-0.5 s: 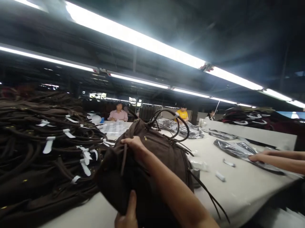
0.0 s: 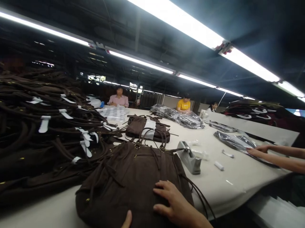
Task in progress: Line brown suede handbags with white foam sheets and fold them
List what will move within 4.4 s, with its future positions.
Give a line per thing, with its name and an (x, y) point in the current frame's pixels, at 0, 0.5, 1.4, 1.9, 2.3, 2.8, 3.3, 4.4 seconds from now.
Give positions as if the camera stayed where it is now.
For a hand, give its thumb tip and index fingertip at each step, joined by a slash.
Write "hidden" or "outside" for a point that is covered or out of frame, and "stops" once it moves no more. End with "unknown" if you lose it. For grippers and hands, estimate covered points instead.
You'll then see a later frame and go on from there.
brown suede handbag: (136, 185) (150, 185) (146, 177) (147, 177) (144, 179) (146, 170) (142, 175) (144, 164)
right hand: (155, 212)/(153, 190) outside/(176, 195) (175, 197)/(173, 189) (171, 204)/(169, 201) (170, 191)/(164, 182) (162, 185)/(164, 181) (154, 180)/(158, 176) (177, 176)/(169, 171)

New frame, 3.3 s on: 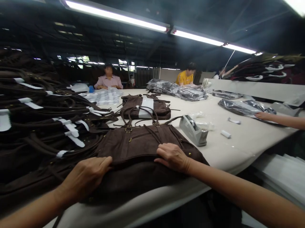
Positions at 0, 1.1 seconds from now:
brown suede handbag: (141, 158) (142, 146)
left hand: (108, 165)/(107, 170) (109, 157)/(120, 156)
right hand: (155, 161)/(159, 157) (181, 152)/(172, 149)

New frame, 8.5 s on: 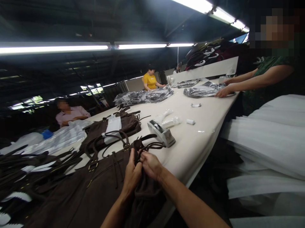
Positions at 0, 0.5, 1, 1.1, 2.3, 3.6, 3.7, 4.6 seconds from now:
brown suede handbag: (98, 193) (100, 193) (97, 203) (96, 202) (103, 195) (100, 203) (96, 209) (91, 221)
left hand: (139, 162)/(134, 148) (140, 151)/(135, 145) unknown
right hand: (142, 153)/(136, 156) (143, 156)/(138, 155) (148, 157)/(136, 168) (151, 160)/(140, 177) (149, 193)/(149, 196) (159, 200)/(164, 205) (159, 202)/(165, 204) (150, 197)/(149, 203)

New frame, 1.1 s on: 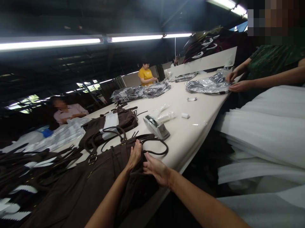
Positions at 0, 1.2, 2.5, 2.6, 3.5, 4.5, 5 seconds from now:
brown suede handbag: (95, 190) (101, 184) (99, 190) (96, 196) (92, 206) (111, 194) (101, 197)
left hand: (140, 145)/(141, 140) (143, 145)/(140, 147) (149, 142)/(146, 142) (149, 141)/(147, 140) (146, 139)/(146, 136) (138, 134)/(135, 131) (151, 152)/(144, 141)
right hand: (146, 152)/(135, 168) (144, 181)/(144, 184) (153, 187)/(158, 191) (152, 188)/(158, 190) (144, 184)/(143, 190) unknown

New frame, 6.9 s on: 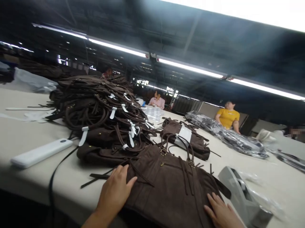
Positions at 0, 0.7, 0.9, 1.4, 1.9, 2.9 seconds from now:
brown suede handbag: (169, 190) (165, 177) (164, 177) (167, 180) (166, 182) (168, 188)
left hand: (132, 173)/(130, 165) (136, 173)/(137, 178) (144, 153)/(150, 154) (155, 164)/(159, 163) (149, 163)/(145, 171) (148, 153)/(157, 166)
right hand: (206, 206)/(202, 197) (155, 154)/(153, 159) (155, 153)/(154, 158) (160, 152)/(161, 151) (162, 157)/(162, 156) (158, 155)/(161, 153)

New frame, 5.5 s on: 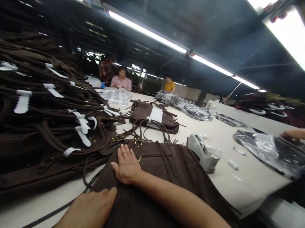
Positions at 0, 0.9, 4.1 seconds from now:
brown suede handbag: (152, 187) (153, 196) (149, 164)
right hand: (110, 165)/(118, 150) (194, 219)/(189, 202) (186, 158)/(188, 161)

